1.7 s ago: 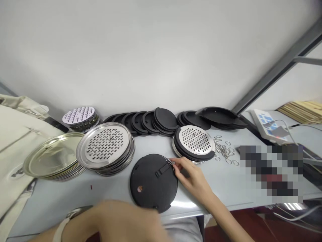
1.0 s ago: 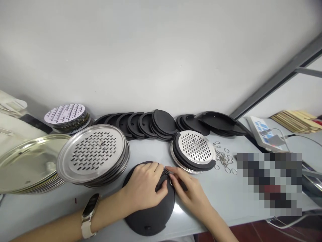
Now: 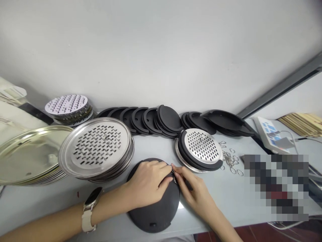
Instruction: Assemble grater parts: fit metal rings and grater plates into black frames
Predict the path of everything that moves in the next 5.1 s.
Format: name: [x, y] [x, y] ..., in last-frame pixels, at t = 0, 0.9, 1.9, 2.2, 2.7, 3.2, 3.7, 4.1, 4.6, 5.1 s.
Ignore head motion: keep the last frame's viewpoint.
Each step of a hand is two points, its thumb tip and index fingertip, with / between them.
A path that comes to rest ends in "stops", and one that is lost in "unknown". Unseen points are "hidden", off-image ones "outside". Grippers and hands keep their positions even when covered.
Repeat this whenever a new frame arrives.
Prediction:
right hand: [177, 176]/[172, 174] [177, 175]/[174, 179] [177, 177]/[174, 180] [177, 178]/[174, 179] [176, 176]/[174, 179] [176, 176]/[170, 167] [176, 176]/[170, 166] [177, 176]/[173, 166] [177, 177]/[170, 166] [176, 177]/[169, 167]

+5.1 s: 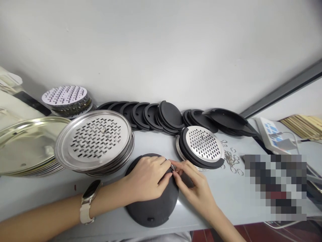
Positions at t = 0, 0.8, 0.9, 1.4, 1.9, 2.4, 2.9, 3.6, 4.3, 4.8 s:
small metal ring: [174, 169] [181, 173] [181, 174] [177, 171] [174, 171] stops
right hand: [176, 173]/[169, 163] [185, 176]/[181, 174] [184, 176]/[182, 174] [177, 169]/[176, 166] [174, 165]/[170, 163] [173, 167]/[167, 163] [173, 166]/[169, 165] [171, 162]/[172, 165] [171, 161]/[170, 159] [172, 163]/[171, 163]

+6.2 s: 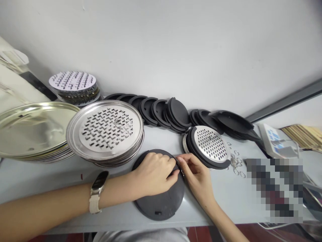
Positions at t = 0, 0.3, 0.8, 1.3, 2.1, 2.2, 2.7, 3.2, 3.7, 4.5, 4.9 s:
small metal ring: [180, 167] [180, 167] [181, 169] [181, 171] stops
right hand: [180, 160]/[178, 161] [179, 158]/[178, 162] [181, 158]/[179, 164] [180, 158]/[182, 165] [179, 159]/[179, 166] [179, 159]/[179, 159] [179, 161]/[181, 168] [179, 161]/[182, 170] [179, 161]/[181, 170] [180, 160]/[179, 160] [180, 162]/[182, 170]

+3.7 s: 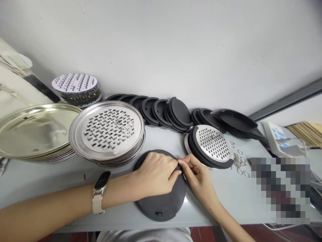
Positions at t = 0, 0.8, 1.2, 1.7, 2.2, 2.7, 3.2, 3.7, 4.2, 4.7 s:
small metal ring: [183, 171] [184, 174] [183, 172] [183, 169] [183, 169] [181, 165] stops
right hand: [180, 160]/[183, 170] [181, 160]/[180, 160] [182, 162]/[184, 169] [182, 160]/[183, 162] [181, 161]/[181, 166] [181, 163]/[183, 168] [181, 163]/[178, 160] [182, 164]/[178, 161] [182, 163]/[177, 163] [181, 163]/[177, 164]

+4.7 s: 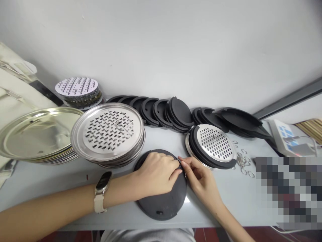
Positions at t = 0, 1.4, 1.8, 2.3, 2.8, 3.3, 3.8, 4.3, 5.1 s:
small metal ring: [181, 165] [182, 167] [183, 167] [184, 169] [183, 169] [185, 171] [185, 171] [185, 172] [183, 173]
right hand: [182, 163]/[178, 164] [182, 164]/[180, 168] stops

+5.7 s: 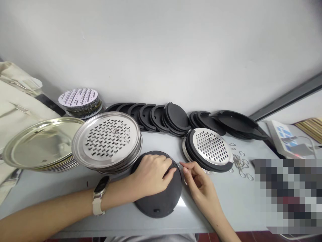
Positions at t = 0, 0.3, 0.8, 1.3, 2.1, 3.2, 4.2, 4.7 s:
left hand: [173, 168]/[167, 170] [175, 174]/[169, 176] [174, 177]/[171, 176] [174, 177]/[168, 178] [174, 175]/[169, 177] [175, 176]/[170, 176] [175, 175]/[169, 178] [175, 175]/[168, 174]
right hand: [184, 170]/[181, 168] [183, 171]/[179, 170] [181, 172]/[176, 168] [180, 171]/[177, 170] [180, 170]/[177, 171] [180, 171]/[177, 175] [181, 172]/[176, 171] [181, 172]/[176, 170]

